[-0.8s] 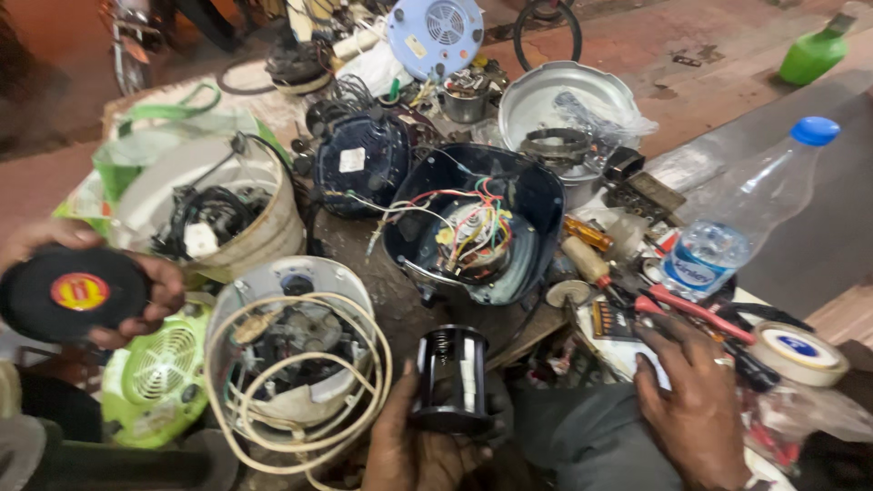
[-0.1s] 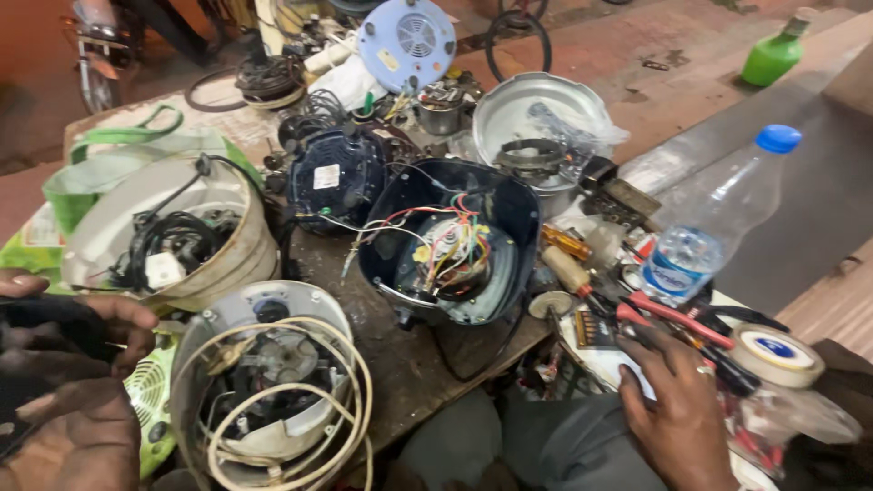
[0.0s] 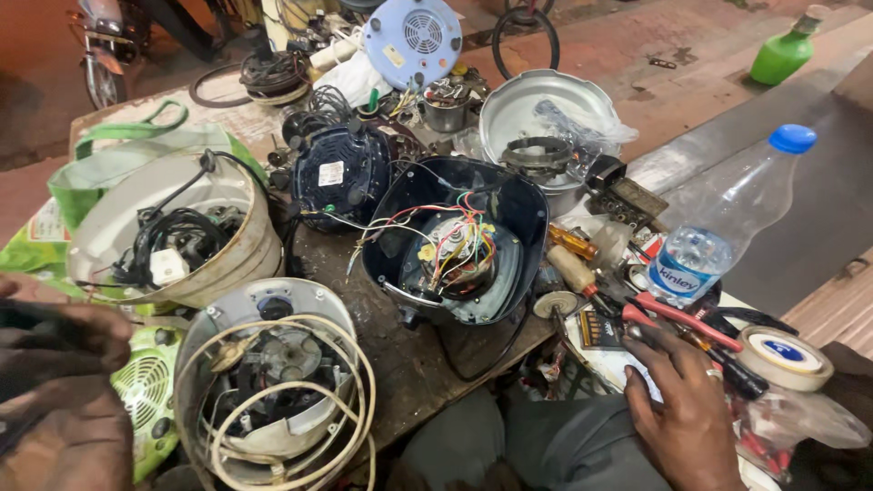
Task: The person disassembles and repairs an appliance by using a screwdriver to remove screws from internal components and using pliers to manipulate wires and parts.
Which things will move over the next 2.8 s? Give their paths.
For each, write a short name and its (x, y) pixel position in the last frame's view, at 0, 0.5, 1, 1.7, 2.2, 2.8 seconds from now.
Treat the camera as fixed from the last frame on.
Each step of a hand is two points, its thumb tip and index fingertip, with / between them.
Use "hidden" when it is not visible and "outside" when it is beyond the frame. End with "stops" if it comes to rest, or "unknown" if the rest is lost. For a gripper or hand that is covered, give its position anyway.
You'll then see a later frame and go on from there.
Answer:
left hand: (22, 339)/(58, 313) (47, 346)/(63, 336) (35, 348)/(55, 332) (438, 260)/(433, 256) (439, 264)/(437, 270) (442, 266)/(440, 272)
right hand: (626, 375)/(628, 340) (646, 372)/(648, 341) (631, 370)/(630, 336) (629, 373)/(629, 338) (625, 370)/(626, 336) (622, 370)/(623, 339)

